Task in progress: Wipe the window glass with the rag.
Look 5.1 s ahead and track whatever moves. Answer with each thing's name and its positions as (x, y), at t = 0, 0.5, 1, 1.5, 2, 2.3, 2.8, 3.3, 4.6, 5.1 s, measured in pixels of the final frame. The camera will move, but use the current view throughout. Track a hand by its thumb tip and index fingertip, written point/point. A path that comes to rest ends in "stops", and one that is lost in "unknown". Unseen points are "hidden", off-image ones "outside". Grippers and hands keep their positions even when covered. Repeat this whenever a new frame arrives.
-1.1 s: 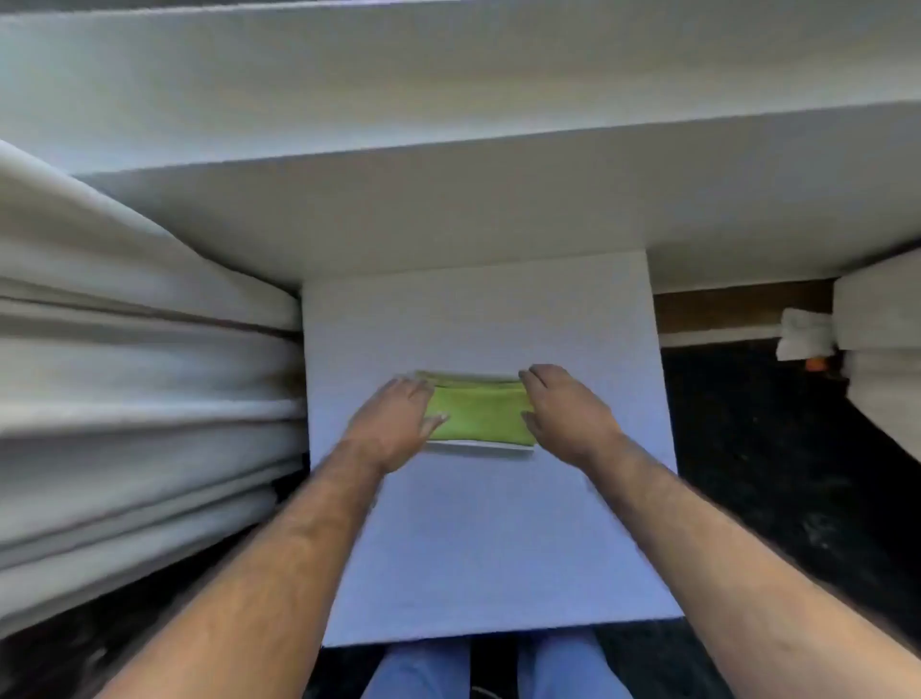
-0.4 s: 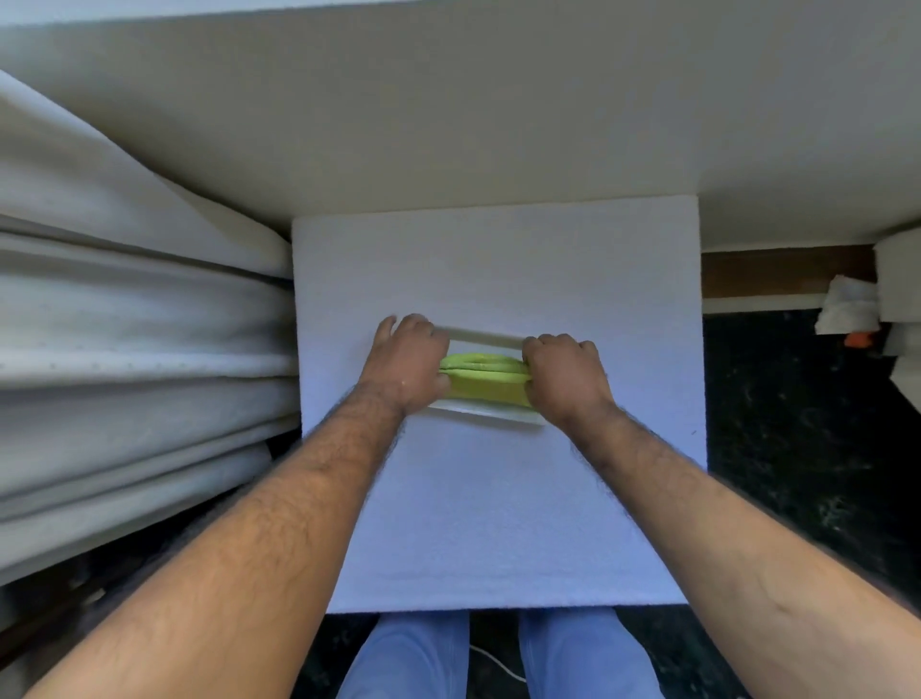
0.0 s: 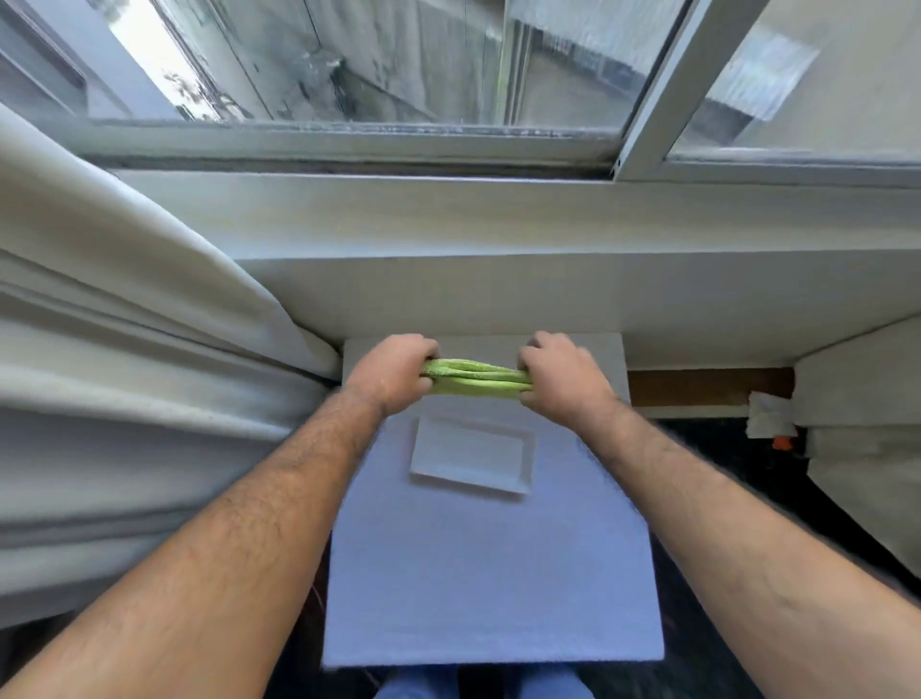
folded green rag: (476, 378) outside hidden hidden hidden hidden hidden hidden hidden hidden
left hand: (424, 376)/(431, 367) outside unknown
right hand: (524, 387)/(525, 371) outside unknown

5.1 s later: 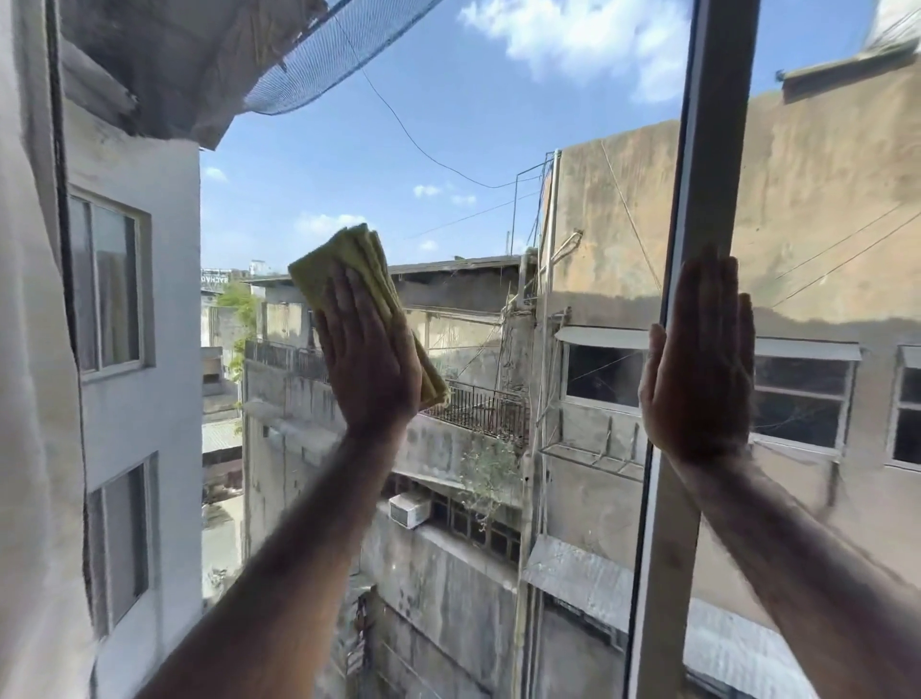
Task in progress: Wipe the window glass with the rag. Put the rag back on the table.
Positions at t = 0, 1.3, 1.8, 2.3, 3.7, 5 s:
folded green rag: (368, 320) (486, 341) (400, 288) (443, 366) (445, 582) outside
left hand: (390, 313)/(341, 279) (514, 343)/(491, 286) (437, 279)/(390, 240) (420, 341)/(442, 303) (352, 569)/(359, 565) outside
right hand: (678, 326)/(714, 260) (684, 328)/(715, 266) (684, 329)/(714, 265) (674, 326)/(716, 262) (533, 571)/(526, 575) outside

